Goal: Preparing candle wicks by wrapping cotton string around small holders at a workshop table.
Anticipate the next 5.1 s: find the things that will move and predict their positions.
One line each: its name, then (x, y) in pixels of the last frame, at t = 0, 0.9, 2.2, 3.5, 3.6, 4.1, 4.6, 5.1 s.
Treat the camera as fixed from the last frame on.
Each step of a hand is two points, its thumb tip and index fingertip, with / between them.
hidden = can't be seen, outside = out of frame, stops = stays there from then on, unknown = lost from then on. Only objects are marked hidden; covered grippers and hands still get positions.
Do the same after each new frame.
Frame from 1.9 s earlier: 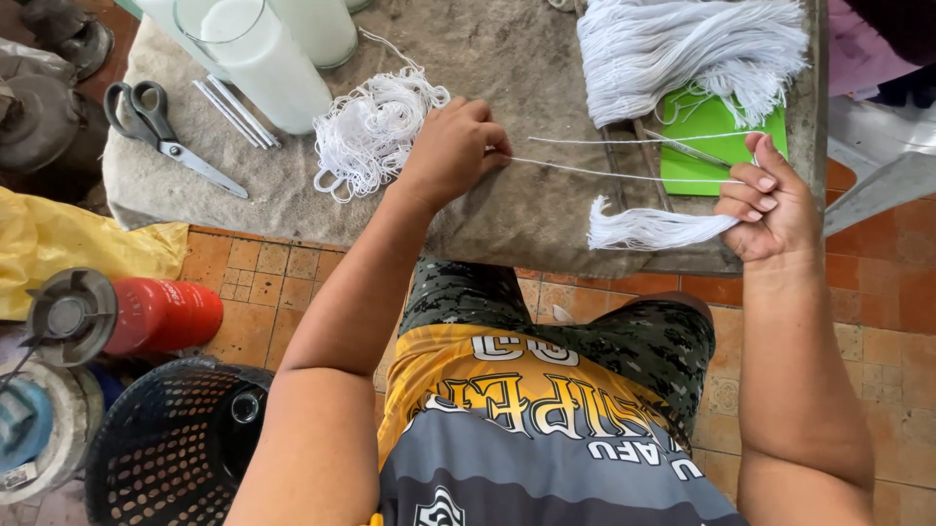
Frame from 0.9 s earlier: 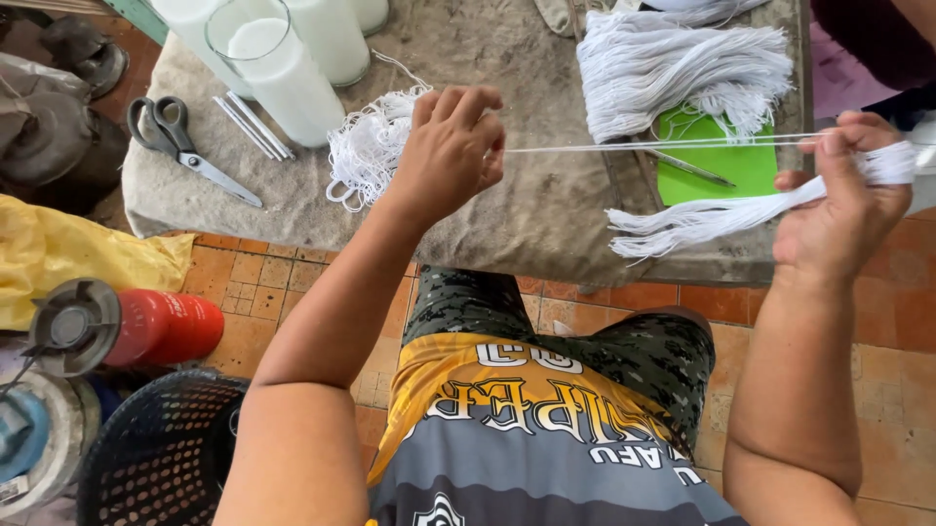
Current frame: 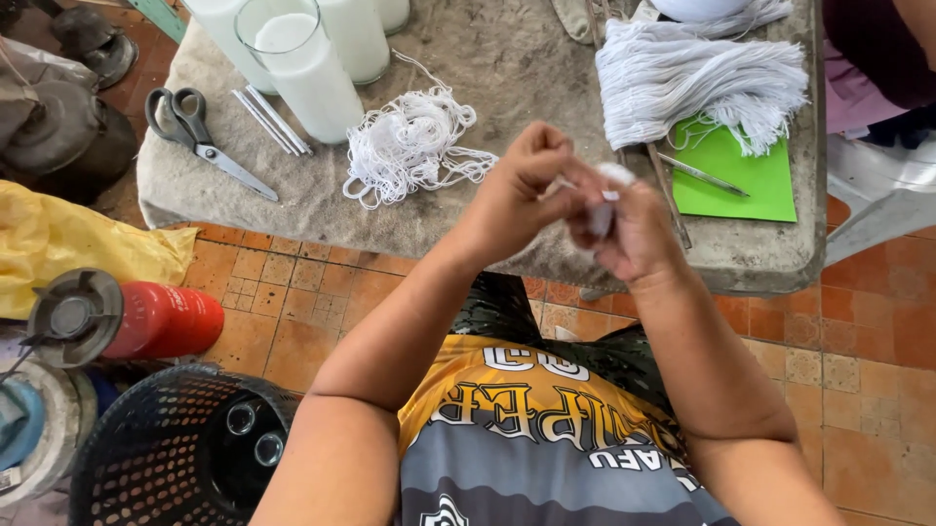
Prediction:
small bundle of white wick strings: (607, 197) (653, 162) (778, 218) (574, 156) (576, 156) (675, 238) (694, 252) (705, 253)
single white cotton string: hidden hidden hidden hidden hidden (566, 164) (624, 192) (637, 183)
left hand: (588, 196)/(594, 188) (578, 177)/(575, 172) (426, 155)/(424, 153) (527, 152)/(516, 164) (524, 151)/(522, 165) (390, 118)/(390, 131) (541, 185)/(535, 188) (547, 182)/(535, 181)
right hand: (597, 178)/(597, 201) (588, 155)/(600, 154) (908, 146)/(881, 170) (527, 168)/(530, 163) (531, 168)/(531, 167) (716, 163)/(723, 167) (718, 178)/(731, 182) (757, 181)/(759, 168)

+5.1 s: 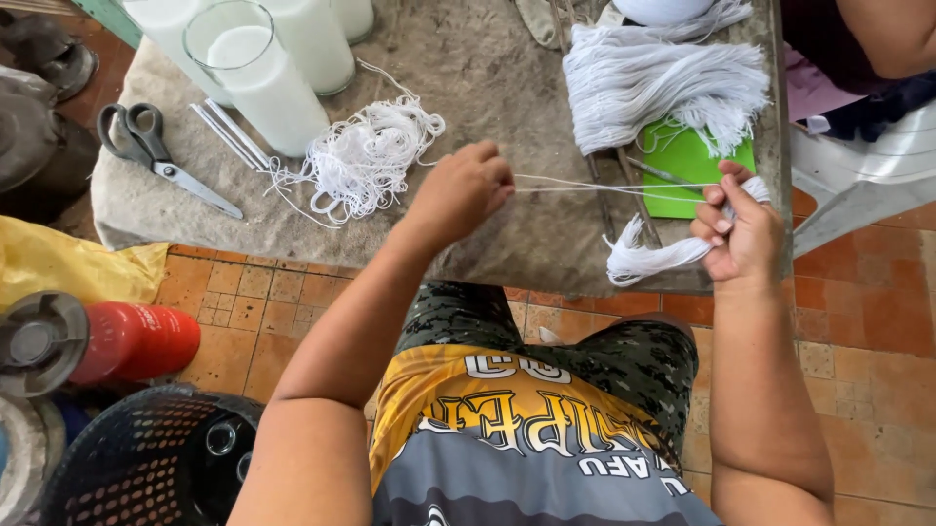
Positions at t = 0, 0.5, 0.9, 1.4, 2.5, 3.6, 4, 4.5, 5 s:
small bundle of white wick strings: (677, 254) (673, 255) (676, 252) (755, 190) (541, 217) (566, 192) (585, 197) (598, 122) (504, 139)
single white cotton string: (607, 187) (592, 189) (603, 188) (631, 123) hidden (545, 150) (564, 176) hidden hidden
left hand: (517, 190)/(506, 188) (490, 168)/(482, 169) (498, 164)/(483, 168) (461, 149)/(452, 141) (548, 191)/(550, 186) (523, 158)/(523, 151) (534, 196)/(533, 194) unknown
right hand: (724, 181)/(725, 169) (720, 180)/(722, 170) (730, 173)/(731, 166) (820, 99)/(905, 73) (545, 167)/(514, 156) (601, 129)/(567, 133) (584, 148)/(580, 131) (551, 106)/(556, 78) (448, 150)/(446, 130)

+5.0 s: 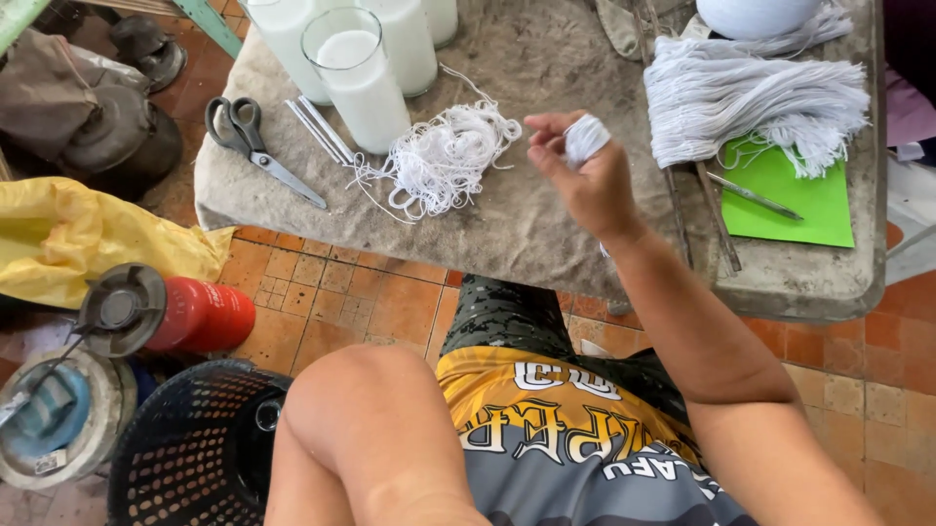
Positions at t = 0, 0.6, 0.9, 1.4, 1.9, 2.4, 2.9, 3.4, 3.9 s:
small bundle of white wick strings: (585, 140) (469, 146) (527, 120) (553, 180) (589, 181) (828, 185) (705, 203) (696, 179) (693, 186)
single white cotton string: hidden hidden hidden (482, 121) (546, 108) (847, 133) (645, 170) (597, 221) (597, 227)
left hand: outside/(460, 494) (439, 282)/(434, 247) (451, 172)/(438, 172) (478, 91)/(476, 101) (535, 151)/(536, 70) (447, 125)/(452, 133) (633, 149)/(649, 201) (624, 142)/(623, 175) (622, 168)/(616, 180)
right hand: (527, 149)/(527, 128) (452, 161)/(463, 153) (489, 140)/(493, 141) (495, 146)/(490, 131) (572, 122)/(565, 128) outside (642, 212)/(644, 208) (630, 180)/(641, 147) (626, 163)/(634, 166)

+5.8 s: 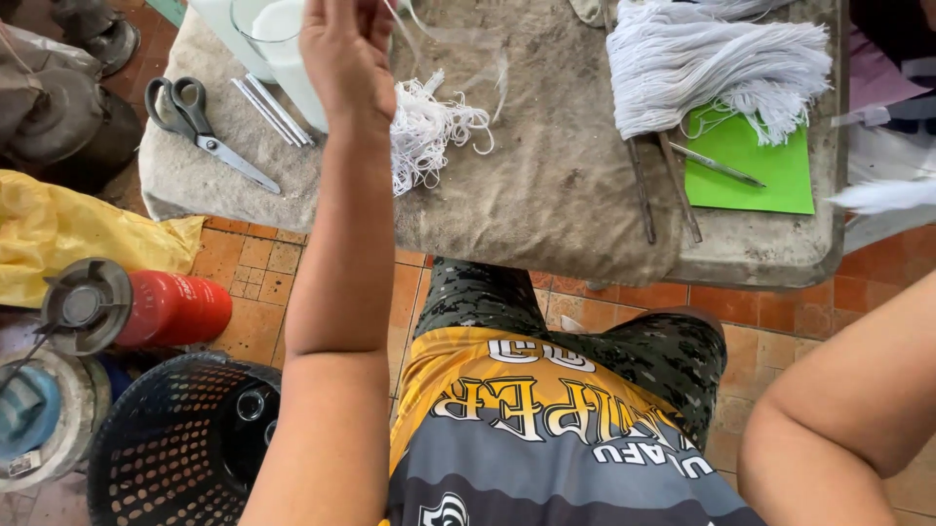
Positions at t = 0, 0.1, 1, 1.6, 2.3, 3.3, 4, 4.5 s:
small bundle of white wick strings: hidden hidden (663, 229) (662, 226) (711, 216) (602, 206) (634, 174) (642, 177)
single white cotton string: hidden hidden (594, 148) (579, 165) (616, 162) (472, 177) (586, 177) (587, 173)
left hand: outside outside (509, 172)/(498, 197) (471, 192)/(465, 189) (490, 193)/(478, 190) (589, 202)/(584, 193) (577, 180)/(572, 176) (581, 177)/(577, 169)

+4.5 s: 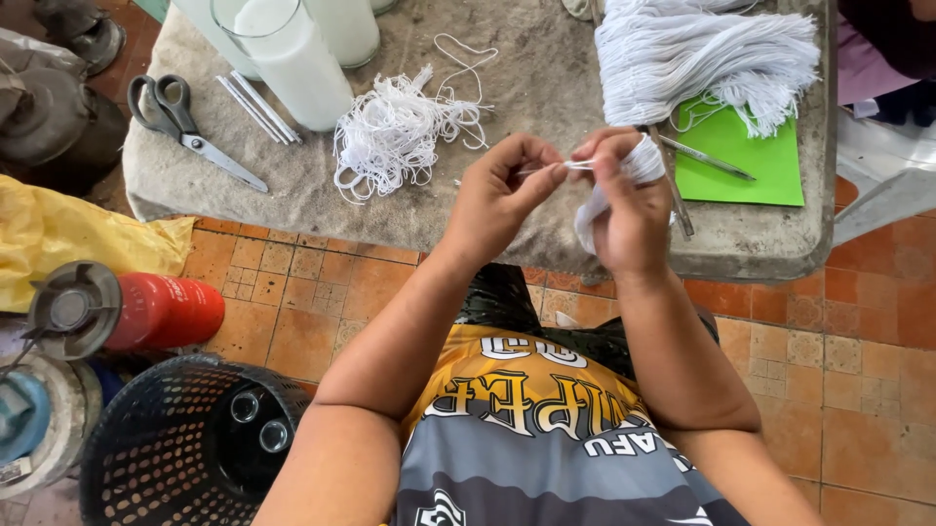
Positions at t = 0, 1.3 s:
small bundle of white wick strings: (632, 168) (611, 207)
single white cotton string: (576, 165) (554, 218)
left hand: (571, 170)/(567, 162) (589, 192)/(604, 164)
right hand: (600, 159)/(594, 169) (607, 207)/(611, 203)

